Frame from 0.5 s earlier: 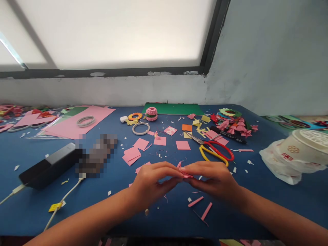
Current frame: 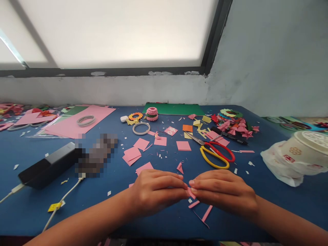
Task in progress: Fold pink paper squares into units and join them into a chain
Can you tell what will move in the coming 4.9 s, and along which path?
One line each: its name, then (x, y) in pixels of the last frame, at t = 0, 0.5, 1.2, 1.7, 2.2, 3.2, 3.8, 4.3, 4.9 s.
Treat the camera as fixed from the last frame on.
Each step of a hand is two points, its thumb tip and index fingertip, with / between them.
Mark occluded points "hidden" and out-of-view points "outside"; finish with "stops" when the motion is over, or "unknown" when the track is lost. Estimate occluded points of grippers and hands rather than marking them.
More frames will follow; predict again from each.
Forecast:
chain of folded pink paper units: (190, 193) (191, 196) (181, 206) (181, 205) (182, 203) (184, 199) (187, 187) (182, 176) (181, 175)
left hand: (185, 198)/(190, 195) (188, 205)/(190, 199) (185, 219)/(182, 212) (186, 221)/(182, 212) (187, 217)/(182, 211) (187, 211)/(186, 198) (185, 195)/(184, 188) (181, 180)/(185, 181) (181, 176)/(184, 177)
right hand: (200, 196)/(193, 195) (203, 200)/(195, 198) (194, 210)/(190, 208) (191, 202)/(186, 205) (195, 203)/(192, 206) (194, 197)/(190, 196) (192, 187)/(193, 186) (185, 177)/(183, 182) (187, 174)/(184, 179)

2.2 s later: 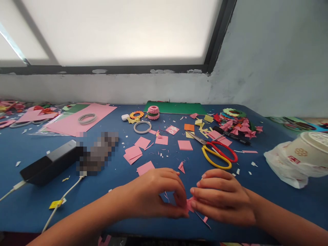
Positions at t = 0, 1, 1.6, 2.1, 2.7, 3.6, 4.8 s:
chain of folded pink paper units: (184, 204) (186, 199) (189, 187) (184, 176) (183, 174) (172, 184) (177, 173)
left hand: (189, 217)/(185, 212) (189, 212)/(188, 198) (187, 196)/(186, 188) (183, 180)/(187, 181) (183, 176)/(186, 177) (176, 179)/(174, 180) (186, 171)/(183, 172)
right hand: (198, 203)/(194, 207) (197, 198)/(192, 196) (195, 187)/(195, 186) (187, 177)/(185, 182) (189, 174)/(186, 178) (186, 164)/(184, 158) (189, 171)/(192, 174)

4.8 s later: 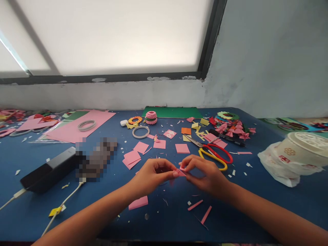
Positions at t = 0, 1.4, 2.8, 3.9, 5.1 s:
chain of folded pink paper units: (174, 176) (173, 177) (175, 180) (176, 179) (186, 195)
folded pink paper unit: (181, 172) (180, 172) (180, 173) (181, 174) (188, 195)
left hand: (182, 174)/(179, 175) (178, 171)/(179, 176) (181, 174)/(183, 177) (180, 174)/(184, 175) (181, 199)/(184, 197)
right hand: (185, 173)/(188, 177) (184, 169)/(183, 166) (180, 174)/(187, 176) (181, 175)/(181, 177) (196, 196)/(192, 198)

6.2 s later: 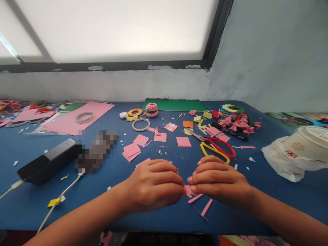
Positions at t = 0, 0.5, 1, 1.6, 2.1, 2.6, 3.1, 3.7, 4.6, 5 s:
chain of folded pink paper units: (187, 191) (180, 199) (178, 199) (182, 200) (183, 198) (188, 197) (189, 182) (183, 175) (157, 157) (157, 156)
left hand: (184, 195)/(185, 193) (179, 209)/(180, 203) (181, 210)/(177, 205) (184, 209)/(179, 203) (184, 204)/(181, 199) (185, 203)/(185, 199) (180, 185)/(185, 186) (180, 178)/(185, 178) (160, 152)/(161, 147) (157, 147)/(159, 142)
right hand: (198, 188)/(192, 191) (197, 200)/(188, 200) (192, 201)/(185, 201) (197, 197)/(188, 196) (192, 193)/(186, 194) (193, 194)/(189, 194) (190, 190)/(189, 179) (187, 178)/(183, 180) (180, 148)/(175, 138) (179, 146)/(173, 136)

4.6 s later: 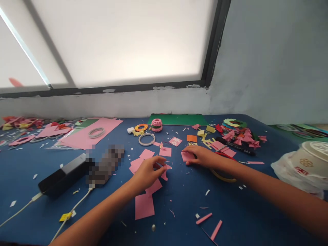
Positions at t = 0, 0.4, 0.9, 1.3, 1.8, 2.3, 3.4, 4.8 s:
pink paper square: (187, 156) (186, 156) (187, 157) (186, 156) (185, 156) (182, 164) (182, 188) (185, 188)
left hand: (167, 167)/(168, 162) (164, 161)/(166, 157) (170, 167)/(173, 168) (173, 170)/(177, 170) (173, 168)/(177, 169) (176, 164)/(177, 163) (174, 188)/(178, 190) (179, 194)/(184, 194)
right hand: (186, 163)/(181, 153) (186, 160)/(179, 150) (186, 163)/(181, 151) (186, 159)/(180, 151) (184, 157)/(179, 150) (182, 167)/(179, 162) (190, 189)/(183, 188) (192, 192)/(182, 192)

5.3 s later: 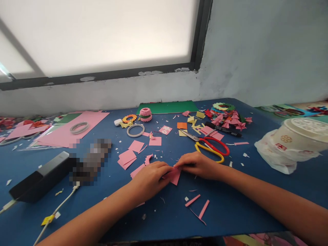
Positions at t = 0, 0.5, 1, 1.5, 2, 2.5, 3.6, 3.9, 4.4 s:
left hand: (171, 177)/(175, 173) (169, 165)/(170, 167) (167, 170)/(171, 171) (165, 172)/(168, 174) (165, 171)/(168, 174) (161, 170)/(168, 174) (164, 181)/(165, 179) (161, 181)/(168, 176) (176, 180)/(166, 180)
right hand: (179, 169)/(174, 170) (178, 164)/(174, 166) (178, 174)/(173, 174) (181, 179)/(174, 179) (180, 183)/(174, 184) (180, 184)/(174, 185) (179, 182)/(171, 181) (189, 180)/(184, 182) (195, 147)/(190, 150)

